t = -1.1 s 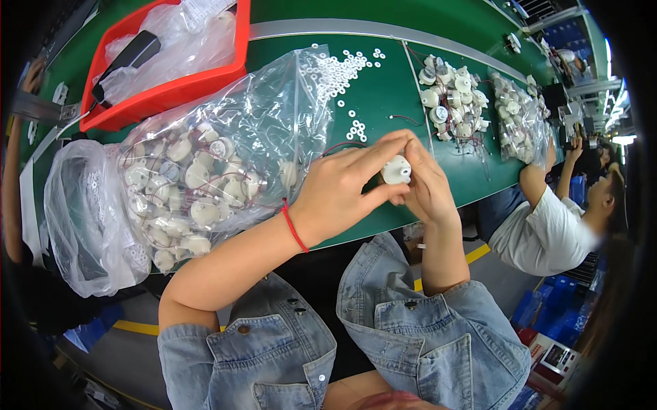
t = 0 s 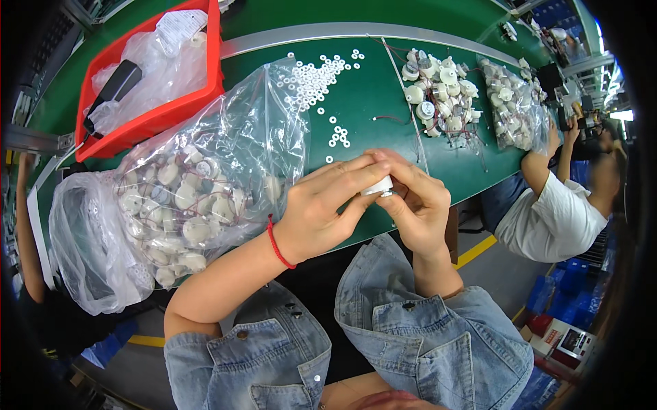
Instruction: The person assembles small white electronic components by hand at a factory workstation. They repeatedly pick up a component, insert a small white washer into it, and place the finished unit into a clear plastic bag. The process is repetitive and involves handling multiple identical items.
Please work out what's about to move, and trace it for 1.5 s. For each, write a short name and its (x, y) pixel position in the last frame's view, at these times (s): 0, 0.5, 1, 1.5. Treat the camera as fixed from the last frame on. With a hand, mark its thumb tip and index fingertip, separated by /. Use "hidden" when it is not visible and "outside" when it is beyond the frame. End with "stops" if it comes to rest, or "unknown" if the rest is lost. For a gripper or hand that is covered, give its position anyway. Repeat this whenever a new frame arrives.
white round component with wires: (378, 187) (386, 149) (471, 95) hidden
left hand: (368, 191)/(387, 157) (367, 186)/(334, 107) (373, 210)/(391, 192) (379, 205)/(383, 199)
right hand: (374, 198)/(377, 155) (388, 150)/(396, 123) (465, 91)/(479, 84) (295, 174)/(285, 161)

